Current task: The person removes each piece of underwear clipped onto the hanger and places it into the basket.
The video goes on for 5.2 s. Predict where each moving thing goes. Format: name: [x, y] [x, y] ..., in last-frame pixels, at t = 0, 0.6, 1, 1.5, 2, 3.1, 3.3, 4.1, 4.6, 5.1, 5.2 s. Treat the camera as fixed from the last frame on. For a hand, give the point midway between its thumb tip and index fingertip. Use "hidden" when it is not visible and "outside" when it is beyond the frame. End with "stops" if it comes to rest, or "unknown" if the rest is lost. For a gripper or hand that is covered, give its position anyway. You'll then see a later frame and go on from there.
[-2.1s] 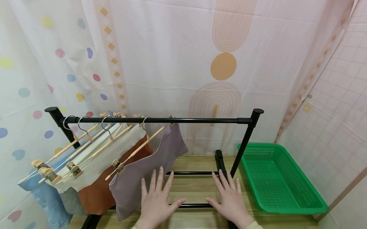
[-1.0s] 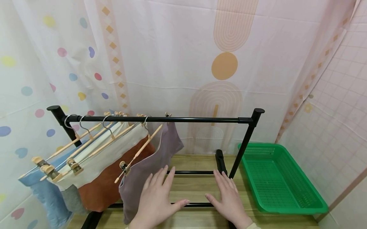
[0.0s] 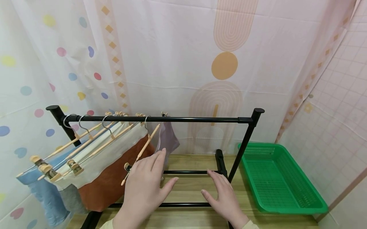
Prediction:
mauve purple underwear: [167, 143] [167, 143] [167, 143] [154, 173] [151, 172] [152, 166] [152, 164] [162, 177] [172, 185] [180, 189] [182, 191]
wooden clip hanger: [147, 144] [147, 144] [147, 144] [148, 145] [148, 143] [149, 138] [148, 135] [156, 148] [170, 155] [180, 164] [182, 165]
left hand: [164, 164] [149, 153] [140, 151] [140, 160] [132, 157] [122, 152] [120, 150] [126, 161] [138, 166] [149, 171] [151, 171]
right hand: [195, 178] [193, 179] [190, 179] [187, 178] [184, 175] [186, 172] [187, 169] [197, 154] [205, 153] [211, 155] [211, 157]

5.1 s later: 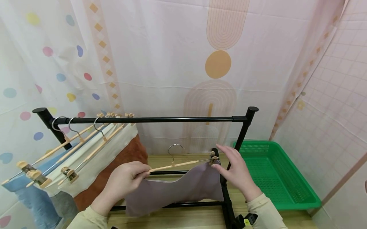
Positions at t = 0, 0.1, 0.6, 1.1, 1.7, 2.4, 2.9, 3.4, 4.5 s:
mauve purple underwear: [175, 191] [178, 192] [185, 193] [191, 195] [198, 197] [198, 199] [196, 204] [192, 208] [193, 208]
wooden clip hanger: [174, 166] [176, 167] [184, 170] [190, 172] [197, 176] [198, 178] [199, 178] [200, 179] [200, 183]
left hand: [143, 173] [145, 173] [152, 175] [161, 177] [169, 179] [169, 180] [171, 181] [171, 181] [172, 185]
right hand: [206, 155] [207, 156] [210, 161] [216, 164] [222, 168] [222, 171] [223, 171] [223, 171] [204, 178]

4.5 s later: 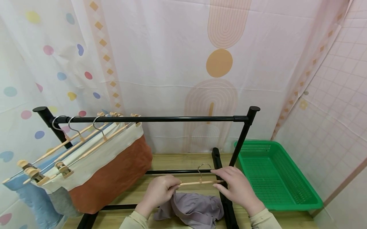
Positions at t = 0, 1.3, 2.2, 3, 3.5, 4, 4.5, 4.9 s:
wooden clip hanger: [201, 183] [201, 185] [204, 187] [206, 187] stops
right hand: [204, 178] [201, 183] [204, 185] [205, 187] stops

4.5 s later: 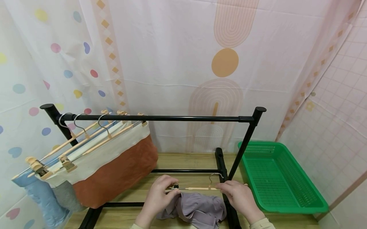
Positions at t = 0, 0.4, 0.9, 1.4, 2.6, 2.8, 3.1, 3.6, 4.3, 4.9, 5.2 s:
wooden clip hanger: [210, 188] [210, 189] [210, 188] [210, 188] [209, 190] [208, 190] [206, 192] [203, 194] [201, 194] stops
left hand: [172, 187] [172, 187] [172, 187] [172, 186] [176, 185] [176, 186] [178, 189] [181, 192] stops
right hand: [209, 188] [209, 188] [210, 188] [210, 187] [208, 188] [208, 189] [207, 190] [205, 191] [202, 193] stops

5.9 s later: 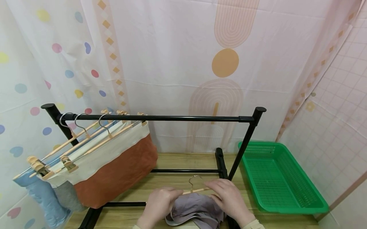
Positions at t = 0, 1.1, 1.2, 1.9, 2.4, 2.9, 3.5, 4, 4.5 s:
mauve purple underwear: [196, 209] [196, 209] [196, 209] [196, 209] [186, 207] [185, 207] [186, 206] [188, 206] [190, 203]
wooden clip hanger: [192, 191] [176, 187] [175, 187] [175, 188] [175, 189] stops
left hand: [172, 193] [158, 192] [157, 192] [158, 193] [158, 194] [157, 195] stops
right hand: [198, 189] [190, 200] [188, 202] [183, 208] [182, 208] [182, 208] [184, 203] [186, 203] [190, 198]

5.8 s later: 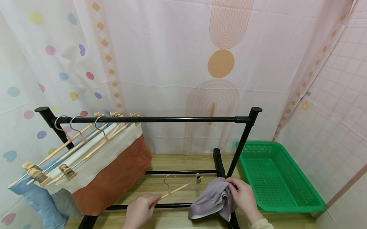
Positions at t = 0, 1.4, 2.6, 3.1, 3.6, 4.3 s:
mauve purple underwear: [214, 199] [270, 170] [283, 179] [277, 186] [270, 189] [264, 189]
wooden clip hanger: [170, 193] [168, 189] [171, 173] [177, 167] [180, 163] [184, 158]
left hand: [153, 199] [150, 195] [151, 179] [156, 173] [158, 170] [163, 165]
right hand: [218, 181] [277, 157] [293, 169] [282, 175] [274, 179] [262, 185]

